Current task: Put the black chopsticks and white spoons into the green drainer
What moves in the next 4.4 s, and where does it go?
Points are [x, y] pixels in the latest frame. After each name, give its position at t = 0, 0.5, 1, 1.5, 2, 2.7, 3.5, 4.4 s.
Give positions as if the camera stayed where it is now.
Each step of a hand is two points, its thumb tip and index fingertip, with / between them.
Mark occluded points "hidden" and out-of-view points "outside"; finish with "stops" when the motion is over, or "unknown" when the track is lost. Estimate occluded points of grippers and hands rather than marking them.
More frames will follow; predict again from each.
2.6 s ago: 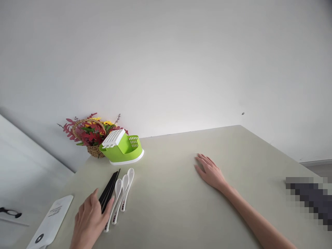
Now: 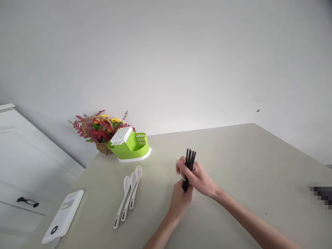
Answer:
pair of black chopsticks: [189, 176] [179, 189] [179, 198] [181, 203] stops
pair of black chopsticks: [188, 176] [179, 189] [179, 198] [182, 203] stops
pair of black chopsticks: [186, 176] [178, 189] [178, 198] [180, 203] [177, 201] stops
white soup spoon: [136, 185] [136, 185] [136, 185] [136, 185] [136, 185] [139, 183] [160, 175] [188, 172]
white soup spoon: [123, 200] [123, 200] [123, 200] [123, 200] [123, 200] [133, 185] [155, 178] [184, 172]
white soup spoon: [130, 194] [130, 194] [130, 194] [130, 194] [130, 194] [136, 184] [157, 176] [186, 172]
left hand: [195, 181]/[193, 189] [183, 217]/[176, 194] [182, 223]/[179, 201] [190, 226]/[184, 201] [140, 201]/[122, 190] [137, 192]/[133, 190] [158, 187]/[158, 183] [191, 179]/[187, 168]
right hand: [178, 163]/[186, 177] [169, 170]/[174, 181] [174, 175]/[175, 175] [177, 177]/[178, 170] [181, 174]/[181, 172] [182, 174]/[181, 172] [180, 173]/[179, 172] [192, 164]/[180, 165]

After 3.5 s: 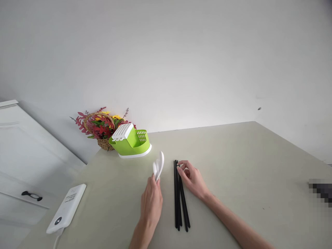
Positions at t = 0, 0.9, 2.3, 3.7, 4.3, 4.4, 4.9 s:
green utensil drainer: [131, 142] [131, 142] [132, 143] [184, 134] stops
white soup spoon: [160, 170] [186, 167] [212, 186] [209, 185] [213, 186] stops
white soup spoon: [155, 173] [183, 167] [207, 188] [201, 191] stops
white soup spoon: [157, 172] [185, 167] [210, 187] [206, 187] stops
left hand: [157, 182]/[158, 178] [190, 174]/[186, 163] [125, 142]/[120, 136] [197, 127]/[192, 120] [156, 154]/[160, 158] [155, 156]/[159, 160] [157, 158]/[161, 163]
right hand: [179, 168]/[178, 167] [192, 159]/[179, 160] [203, 170]/[202, 167] [203, 171]/[202, 163] [192, 170]/[191, 170] [185, 176]/[185, 177] [176, 178]/[181, 180]

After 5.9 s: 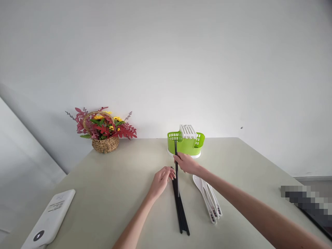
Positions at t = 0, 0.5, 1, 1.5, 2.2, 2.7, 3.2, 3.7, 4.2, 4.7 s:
green utensil drainer: [186, 143] [186, 143] [185, 143] [189, 144] [193, 149] stops
pair of black chopsticks: [177, 168] [175, 167] [167, 161] [170, 162] [174, 162] [170, 161] [169, 160] [187, 121] [185, 137] [185, 136]
left hand: [170, 167]/[175, 173] [177, 171]/[179, 180] [171, 166]/[174, 172] [173, 167]/[176, 172] [177, 170]/[180, 176] [171, 169]/[175, 171] [170, 172]/[172, 172] [164, 165]/[165, 169] stops
right hand: [176, 157]/[176, 164] [174, 153]/[176, 160] [200, 154]/[195, 154] [200, 158]/[196, 156] [195, 153]/[192, 153] [170, 143]/[171, 149] [168, 147]/[173, 152] [190, 104]/[195, 110] [184, 124]/[188, 128] [182, 125]/[181, 123]

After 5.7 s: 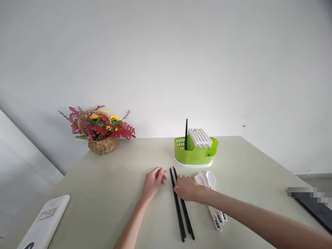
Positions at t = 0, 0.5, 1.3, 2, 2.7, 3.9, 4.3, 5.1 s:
pair of black chopsticks: [183, 203] [185, 200] [186, 184] [179, 162] [182, 166] [185, 138] [185, 136] [185, 133]
left hand: [165, 168]/[167, 174] [165, 169]/[168, 174] [166, 170]/[169, 175] [178, 176]/[178, 174] [184, 179]/[182, 180] [167, 166]/[165, 178] [165, 164]/[162, 177] [158, 165]/[154, 177]
right hand: [178, 187]/[180, 187] [179, 185]/[179, 183] [181, 173]/[182, 175] [179, 162]/[183, 167] [185, 155]/[187, 158] [182, 120]/[186, 125] [185, 119]/[186, 119] [177, 196]/[178, 200]

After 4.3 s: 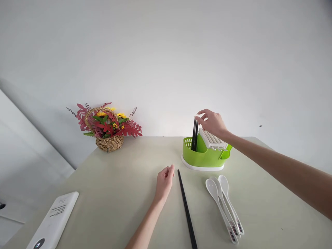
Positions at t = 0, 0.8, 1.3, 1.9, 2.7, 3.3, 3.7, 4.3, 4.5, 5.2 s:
pair of black chopsticks: [186, 208] [187, 208] [184, 198] [190, 216] [176, 129] [194, 130] stops
white soup spoon: [230, 203] [230, 203] [230, 203] [230, 203] [230, 203] [230, 203] [230, 203] [230, 203] [233, 193] [249, 199]
left hand: [174, 166]/[170, 178] [166, 166]/[162, 179] [167, 166]/[167, 175] [181, 178]/[183, 183] [162, 114]/[161, 116] [199, 117]/[192, 120] [181, 123]/[180, 127] [183, 155]/[183, 164] [183, 158]/[184, 166] [228, 175]/[224, 167]
right hand: [197, 117]/[198, 116] [186, 200]/[187, 204] [182, 189]/[182, 191] [184, 203]/[189, 211] [281, 209]/[274, 220] [273, 206]/[273, 219] [268, 208]/[270, 220] [240, 198]/[240, 200] [237, 195]/[242, 201] [247, 196]/[253, 210]

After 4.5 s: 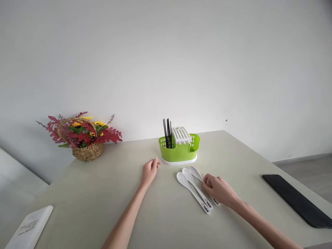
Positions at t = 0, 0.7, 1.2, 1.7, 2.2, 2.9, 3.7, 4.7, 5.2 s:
white soup spoon: [203, 183] [211, 184] [200, 156] [167, 140] [173, 146] stops
white soup spoon: [192, 192] [192, 192] [192, 192] [192, 192] [192, 192] [187, 192] [162, 137] [164, 146] [164, 146]
white soup spoon: [197, 187] [197, 187] [197, 187] [197, 187] [197, 187] [197, 187] [197, 187] [197, 188] [194, 179]
left hand: [158, 158]/[161, 166] [189, 166]/[188, 161] [188, 147]/[191, 144] [159, 139]/[161, 134] [170, 149]/[171, 139] [176, 177]/[174, 179] [154, 135]/[154, 132] [187, 170]/[182, 165] [186, 160]/[183, 164]
right hand: [203, 184]/[207, 188] [206, 181]/[212, 192] [217, 180]/[209, 184] [212, 181]/[209, 185] [210, 181]/[208, 186] [209, 182]/[208, 189] stops

